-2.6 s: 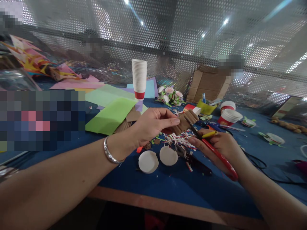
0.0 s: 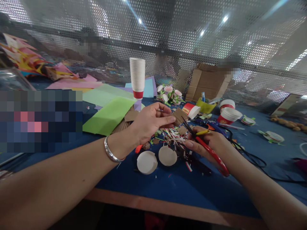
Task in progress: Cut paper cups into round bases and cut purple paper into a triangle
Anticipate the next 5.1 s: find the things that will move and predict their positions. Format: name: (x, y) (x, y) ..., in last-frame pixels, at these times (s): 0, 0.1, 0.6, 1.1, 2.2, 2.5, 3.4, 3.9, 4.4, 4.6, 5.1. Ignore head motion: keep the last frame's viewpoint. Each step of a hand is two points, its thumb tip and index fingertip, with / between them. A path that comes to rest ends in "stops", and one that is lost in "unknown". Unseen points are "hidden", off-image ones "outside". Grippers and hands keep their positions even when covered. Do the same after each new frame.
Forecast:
red and yellow scissors: (201, 140) (200, 140) (203, 141) (200, 142) (202, 142) (205, 142) (204, 143) (204, 145) (204, 146) (204, 146) (210, 136)
small brown cardboard piece: (179, 118) (181, 120) (182, 121) (180, 121) (182, 121) (183, 120) (184, 121) (184, 125) (184, 127) (184, 127) (174, 121)
left hand: (176, 119)/(169, 113) (178, 121)/(171, 116) (177, 121)/(171, 117) (181, 124)/(175, 122) (183, 123)/(177, 122) (186, 120)/(181, 122) (184, 122)/(179, 126) (188, 127)/(179, 131) (192, 131)/(180, 132) (190, 130)/(180, 131) (179, 122)/(176, 123)
right hand: (184, 140)/(189, 144) (183, 141)/(188, 145) (183, 141)/(193, 147) (182, 141)/(188, 146) (182, 141)/(186, 143) (182, 139)/(187, 144) (183, 141)/(192, 148) (182, 140)/(188, 147) (182, 141)/(194, 150) (183, 140)/(196, 150) (191, 136)/(208, 146)

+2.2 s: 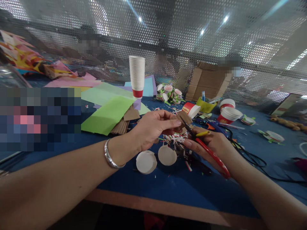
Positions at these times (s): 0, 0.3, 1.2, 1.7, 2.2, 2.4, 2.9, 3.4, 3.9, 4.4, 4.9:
red and yellow scissors: (201, 141) (205, 141) (204, 143) (204, 145) (204, 146) (204, 145) (210, 135) (206, 145) (204, 144) (208, 143) (206, 142)
small brown cardboard piece: (182, 120) (183, 119) (183, 121) (184, 125) (184, 126) (183, 126) (174, 120) (178, 122) (182, 128) (182, 124) (181, 122)
left hand: (183, 122)/(177, 122) (186, 119)/(181, 122) (184, 121)/(179, 126) (188, 126)/(178, 130) (192, 130)/(180, 131) (190, 129)/(179, 131) (179, 121)/(176, 122) (187, 123)/(181, 126) (195, 131)/(185, 134) (194, 128)/(181, 128) (188, 125)/(185, 126)
right hand: (182, 140)/(186, 142) (182, 138)/(187, 143) (183, 140)/(192, 147) (182, 140)/(188, 147) (182, 140)/(193, 150) (183, 139)/(196, 150) (190, 135)/(208, 145) (189, 158)/(193, 146) (185, 149)/(192, 146) (187, 138)/(202, 149) (186, 144)/(195, 145)

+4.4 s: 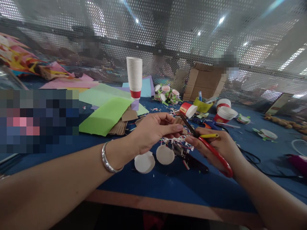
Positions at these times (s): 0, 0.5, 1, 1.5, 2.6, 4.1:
left hand: (190, 127)/(178, 128) (185, 125)/(182, 126) (187, 126)/(179, 128) (183, 121)/(172, 121) (189, 129)/(181, 130) (191, 128)/(183, 132)
right hand: (184, 138)/(199, 148) (183, 144)/(192, 144) (183, 140)/(191, 145) (184, 138)/(202, 148) (184, 141)/(200, 146) (183, 143)/(192, 146)

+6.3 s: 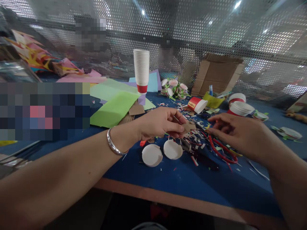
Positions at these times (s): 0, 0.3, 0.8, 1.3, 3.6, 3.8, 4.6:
small brown cardboard piece: (185, 128) (188, 132) (181, 141) (174, 150) stops
tall stack of paper cups: (141, 71) (141, 71) (141, 71) (141, 71) (153, 73) stops
left hand: (185, 130)/(186, 125) (192, 132)/(188, 126) (171, 114)/(167, 117) (153, 104)/(152, 106) (157, 85)/(152, 75) (158, 87)/(154, 78) (147, 89)/(145, 84)
right hand: (205, 130)/(206, 123) (190, 139)/(189, 128) (183, 146)/(182, 138) (177, 153)/(177, 146) (185, 142)/(183, 141) stops

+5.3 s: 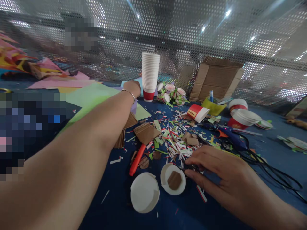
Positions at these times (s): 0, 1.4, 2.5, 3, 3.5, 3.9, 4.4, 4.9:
purple paper sheet: (134, 105) (204, 48) (175, 147) (173, 176) (175, 171) (176, 169) (175, 162) (175, 161)
left hand: (143, 89)/(140, 85) (96, 42)/(96, 36) (150, 168)/(147, 116) (160, 195)/(155, 135) outside outside outside outside
right hand: (190, 169)/(186, 168) (222, 158)/(229, 164) (251, 170)/(240, 146) outside outside outside outside outside

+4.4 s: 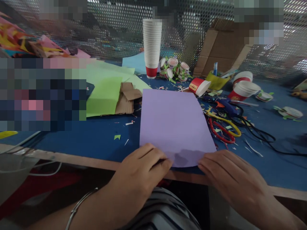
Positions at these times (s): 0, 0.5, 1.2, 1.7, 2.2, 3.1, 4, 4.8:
left hand: (164, 168)/(174, 163) (171, 155)/(170, 163) (160, 152)/(161, 156) (145, 155)/(149, 157) (159, 167)/(181, 157) (172, 175)/(181, 159) (182, 178)/(191, 157) (188, 181)/(200, 160)
right hand: (205, 168)/(199, 166) (202, 156)/(197, 159) (199, 155)/(200, 159) (198, 155)/(199, 158) (198, 155)/(201, 160) (206, 157)/(207, 157) (209, 159)/(211, 157) (216, 157)/(215, 158)

